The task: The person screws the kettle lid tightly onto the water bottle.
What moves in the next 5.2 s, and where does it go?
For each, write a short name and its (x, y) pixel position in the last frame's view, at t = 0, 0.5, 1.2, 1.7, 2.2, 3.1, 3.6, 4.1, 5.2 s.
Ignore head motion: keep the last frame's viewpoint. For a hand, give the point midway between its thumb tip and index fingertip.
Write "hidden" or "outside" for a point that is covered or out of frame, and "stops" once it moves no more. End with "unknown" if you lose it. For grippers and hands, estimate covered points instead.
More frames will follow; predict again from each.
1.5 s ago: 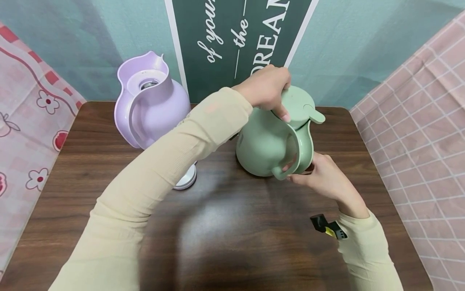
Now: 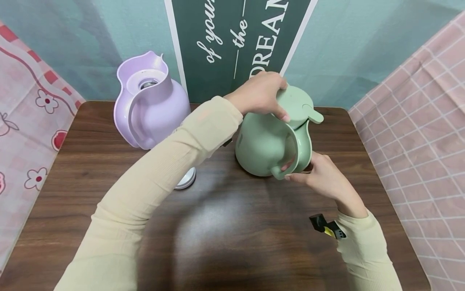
green thermos kettle with lid: (275, 135) (275, 135) (275, 134) (275, 134) (276, 135) (276, 134) (276, 134) (279, 133) (289, 125)
left hand: (292, 106) (289, 99) (254, 112) (245, 138) (243, 158) (249, 162) (250, 161) (253, 160) (263, 149)
right hand: (290, 173) (290, 173) (291, 174) (291, 174) (292, 174) (293, 173) (293, 173) (296, 171) (303, 160)

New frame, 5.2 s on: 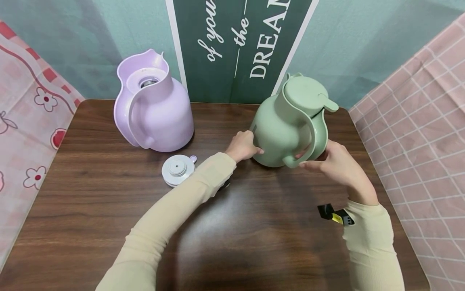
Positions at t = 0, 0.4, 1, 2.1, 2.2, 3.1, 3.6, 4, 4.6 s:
green thermos kettle with lid: (291, 124) (295, 122) (300, 119) (305, 114) stops
left hand: (264, 148) (269, 145) (274, 141) (278, 133) (279, 133) (279, 125) (278, 124) (277, 125) (274, 132)
right hand: (305, 160) (310, 157) (315, 152) (321, 146) stops

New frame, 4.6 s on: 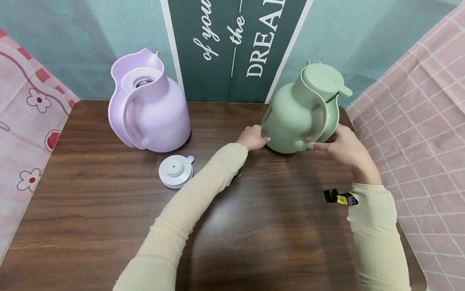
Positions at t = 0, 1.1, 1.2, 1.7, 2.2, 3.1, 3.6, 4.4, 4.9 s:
left hand: (271, 132) (260, 141) (258, 141) (251, 144) (241, 146) (200, 145) (164, 150) (137, 144) (137, 139)
right hand: (317, 141) (313, 161) (309, 162) (291, 166) (274, 173) (257, 178) (246, 184) (240, 188) (231, 186)

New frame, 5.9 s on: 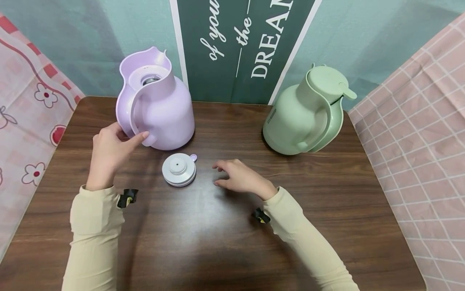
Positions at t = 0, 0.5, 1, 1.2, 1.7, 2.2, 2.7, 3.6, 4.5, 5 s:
purple thermos kettle: (155, 102) (155, 102) (158, 102) (160, 101) (168, 101) (180, 102) (191, 102) (210, 107) (224, 117) (231, 124)
left hand: (142, 132) (139, 132) (143, 133) (146, 134) (156, 133) (169, 131) (183, 133) (202, 141) (219, 156) (228, 165)
right hand: (217, 177) (215, 173) (220, 169) (221, 167) (224, 163) (228, 159) (235, 155) (242, 147) (251, 144) (258, 145)

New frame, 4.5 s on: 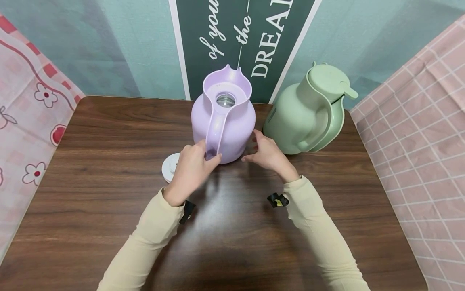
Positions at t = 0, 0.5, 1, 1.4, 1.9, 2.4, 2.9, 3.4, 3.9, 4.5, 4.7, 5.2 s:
purple thermos kettle: (224, 117) (230, 124) (236, 129) (239, 131) stops
left hand: (219, 157) (227, 165) (238, 174) (244, 177) (247, 180) (248, 180) (247, 185) (240, 179) (221, 173) (204, 165) (199, 163) (184, 158)
right hand: (251, 144) (258, 145) (265, 148) (268, 149) (269, 150) (270, 150) (272, 152) (276, 155) (269, 164) (249, 176) (245, 177) (244, 179)

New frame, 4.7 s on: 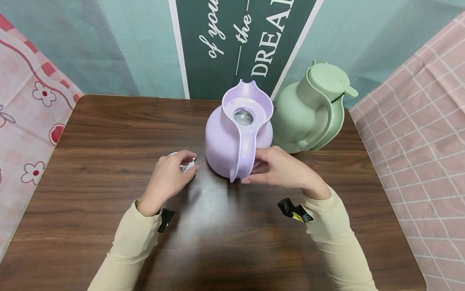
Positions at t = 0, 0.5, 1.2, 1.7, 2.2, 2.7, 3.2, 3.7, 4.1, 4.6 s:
left hand: (199, 162) (184, 158) (184, 161) (186, 161) (189, 167) stops

